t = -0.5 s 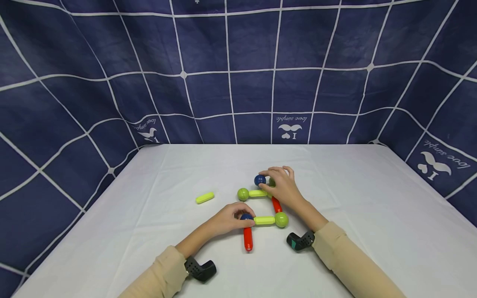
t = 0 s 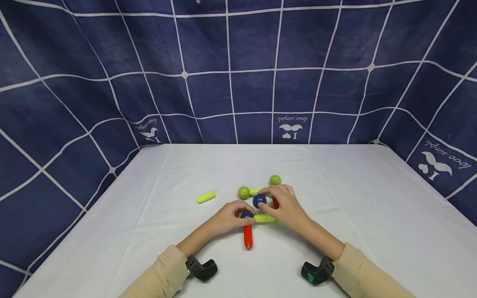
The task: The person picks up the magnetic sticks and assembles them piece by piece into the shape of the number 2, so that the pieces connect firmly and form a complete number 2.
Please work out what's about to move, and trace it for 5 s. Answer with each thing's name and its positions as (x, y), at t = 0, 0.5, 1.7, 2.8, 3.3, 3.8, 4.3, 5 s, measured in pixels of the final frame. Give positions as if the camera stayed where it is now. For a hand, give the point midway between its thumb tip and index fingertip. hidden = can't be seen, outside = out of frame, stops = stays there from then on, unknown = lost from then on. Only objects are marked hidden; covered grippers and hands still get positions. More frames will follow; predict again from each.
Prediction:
blue magnetic ball: (259, 201) (256, 236) (245, 247) (241, 243) stops
lime green magnetic stick: (206, 197) (206, 197) (206, 197) (206, 197) (206, 197) (206, 197) (205, 199) (246, 214)
magnetic stick and ball assembly: (265, 219) (261, 213) (260, 212) stops
left hand: (252, 221) (250, 216) (248, 214) (246, 210) (245, 209) (222, 194) (202, 203) (243, 221)
right hand: (256, 202) (250, 239) (240, 253) (268, 212) stops

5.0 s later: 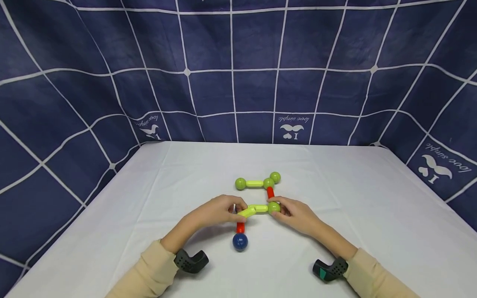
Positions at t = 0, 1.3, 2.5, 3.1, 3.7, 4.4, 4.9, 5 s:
lime green magnetic stick: (247, 213) (257, 238) (261, 238) stops
green magnetic ball: (275, 177) (275, 177) (275, 177) (273, 176) (279, 183) (281, 232) (281, 240) (281, 239)
left hand: (244, 220) (255, 246) (259, 244) (260, 244) (261, 244) (261, 245) (261, 235) (256, 222)
right hand: (268, 210) (267, 210) (276, 181) (271, 176) (274, 182) (275, 236) (275, 232) (275, 222)

